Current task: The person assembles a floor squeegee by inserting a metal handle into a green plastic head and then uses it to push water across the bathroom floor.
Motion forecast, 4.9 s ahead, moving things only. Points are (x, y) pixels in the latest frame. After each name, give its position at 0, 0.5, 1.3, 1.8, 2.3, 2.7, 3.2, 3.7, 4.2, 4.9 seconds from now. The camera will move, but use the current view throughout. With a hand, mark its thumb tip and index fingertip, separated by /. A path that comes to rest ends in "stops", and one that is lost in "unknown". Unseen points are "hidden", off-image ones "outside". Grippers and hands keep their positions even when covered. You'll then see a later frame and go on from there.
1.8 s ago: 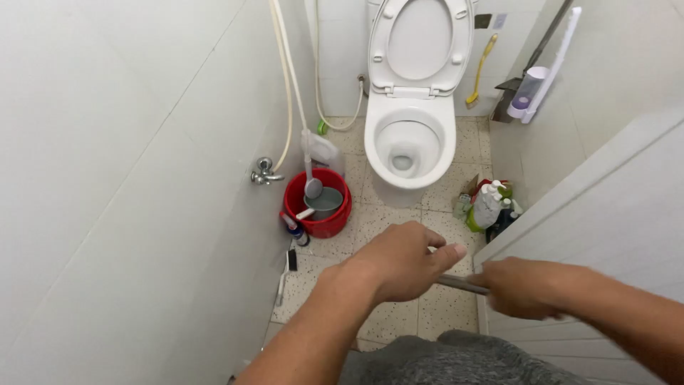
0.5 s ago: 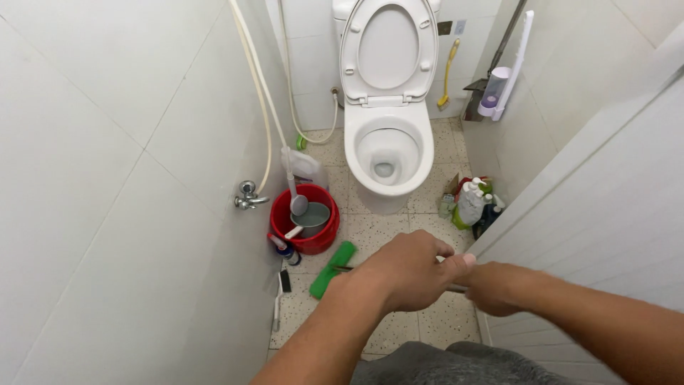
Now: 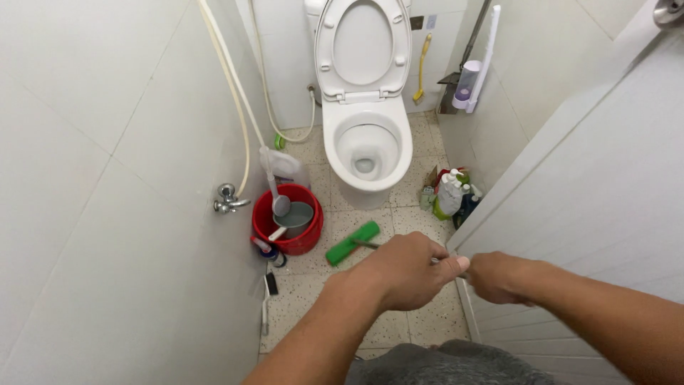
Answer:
green floor squeegee with metal handle: (371, 245) (437, 291) (458, 299) (438, 257) (459, 278) (443, 287) (432, 230) (463, 276) (466, 264) (471, 265)
left hand: (466, 265)/(447, 271) (429, 266)/(412, 266) (449, 265)/(431, 267) (444, 269)/(434, 271) (444, 255)/(431, 260) (439, 246)/(416, 264) (469, 253)/(453, 261) (473, 241)/(450, 254) (473, 236)/(452, 248) (490, 232)/(466, 240)
right hand: (475, 280)/(480, 278) (539, 334)/(524, 313) (557, 350)/(541, 330) (510, 315)/(505, 301) (538, 333)/(521, 306) (535, 372)/(532, 352) (500, 293)/(484, 274) (534, 335)/(512, 309) (513, 298)/(491, 280) (522, 301)/(482, 272)

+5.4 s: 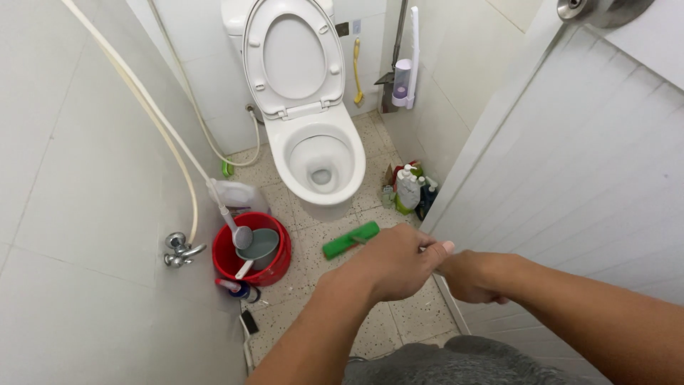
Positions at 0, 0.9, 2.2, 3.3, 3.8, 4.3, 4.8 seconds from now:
green floor squeegee with metal handle: (361, 242) (365, 234) (440, 272) (432, 272) (353, 243) (425, 283) (432, 262)
left hand: (450, 248)/(434, 256) (448, 252)/(434, 259) (437, 260)/(423, 272) (431, 257)/(418, 264) (427, 256)/(417, 263) (422, 248)/(411, 255) (431, 246)/(418, 255)
right hand: (483, 288)/(433, 260) (465, 264)/(450, 259) (481, 287)/(477, 284) (481, 288)/(474, 283) (461, 280)/(456, 277) (517, 308)/(483, 290) (480, 277)/(467, 271)

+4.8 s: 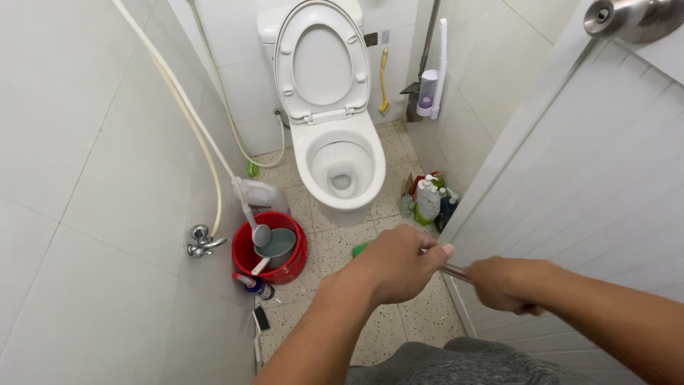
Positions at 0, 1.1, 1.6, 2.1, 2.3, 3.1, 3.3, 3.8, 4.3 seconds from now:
green floor squeegee with metal handle: (450, 269) (440, 286) (381, 232) (450, 270) (391, 233) (328, 289) (340, 279) (325, 251) (359, 218)
left hand: (449, 251)/(435, 260) (427, 248)/(417, 253) (443, 250)/(433, 257) (448, 250)/(437, 254) (447, 254)/(432, 264) (255, 323)/(264, 333) (290, 316)/(294, 325) (255, 253)/(248, 250) (332, 221)/(333, 219)
right hand: (500, 291)/(487, 284) (523, 300)/(511, 299) (486, 287)/(475, 279) (486, 295)/(483, 291) (443, 267)/(443, 271) (412, 271)/(409, 279) (423, 271)/(421, 274) (414, 251)/(414, 255) (367, 247)/(371, 225)

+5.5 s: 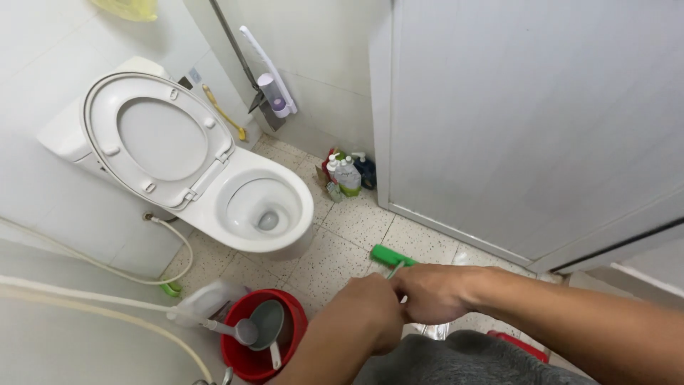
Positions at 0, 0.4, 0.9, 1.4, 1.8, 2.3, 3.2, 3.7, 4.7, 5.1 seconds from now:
green floor squeegee with metal handle: (394, 271) (411, 251) (373, 264) (369, 267) (410, 244) (381, 267) (393, 250) (404, 263) (416, 257) (354, 247)
left hand: (383, 332)/(381, 311) (392, 306)/(390, 290) (334, 307)/(332, 292) (340, 300)/(341, 285) (376, 289)/(377, 278) (346, 330)/(352, 309) (352, 309)/(351, 286) (339, 323)/(338, 295) (365, 310)/(364, 301) (387, 269)/(387, 285)
right hand: (398, 318)/(383, 312) (409, 311)/(394, 287) (390, 283)/(389, 261) (390, 271)/(389, 255) (402, 275)/(396, 263) (370, 316)/(357, 296) (378, 309)/(372, 277) (373, 326)/(365, 288) (395, 310)/(388, 287) (368, 250)/(356, 262)

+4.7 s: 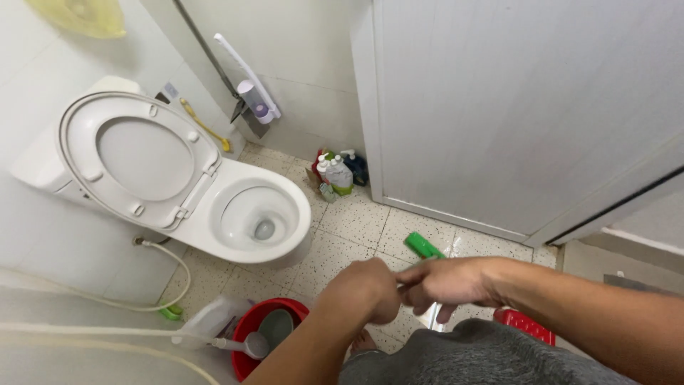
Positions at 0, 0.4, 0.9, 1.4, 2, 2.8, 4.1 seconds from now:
green floor squeegee with metal handle: (421, 250) (358, 247) (356, 246) (428, 250) (350, 247) (360, 250) (357, 245)
left hand: (376, 310)/(373, 301) (395, 265)/(395, 282) (423, 248)/(422, 258) (414, 237)/(412, 243) (411, 229)/(412, 249) (422, 231)/(419, 252) (427, 230)/(421, 231)
right hand: (407, 306)/(395, 284) (373, 249)/(361, 262) (448, 246)/(445, 250) (483, 253)/(464, 247) (446, 262)/(422, 258) (462, 267)/(434, 261) (454, 256)/(444, 252)

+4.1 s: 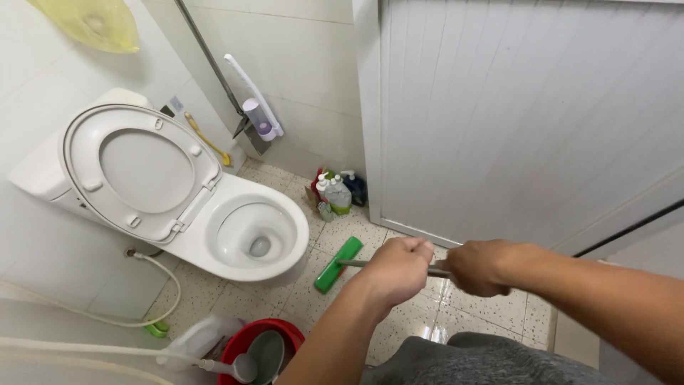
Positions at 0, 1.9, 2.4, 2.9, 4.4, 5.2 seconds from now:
green floor squeegee with metal handle: (359, 263) (360, 270) (361, 269) (363, 269) (361, 263) (378, 262)
left hand: (430, 250)/(424, 251) (423, 290)/(414, 283) (424, 289)/(414, 286) (426, 292)/(416, 292) (429, 274)/(417, 272) (423, 288)/(415, 271)

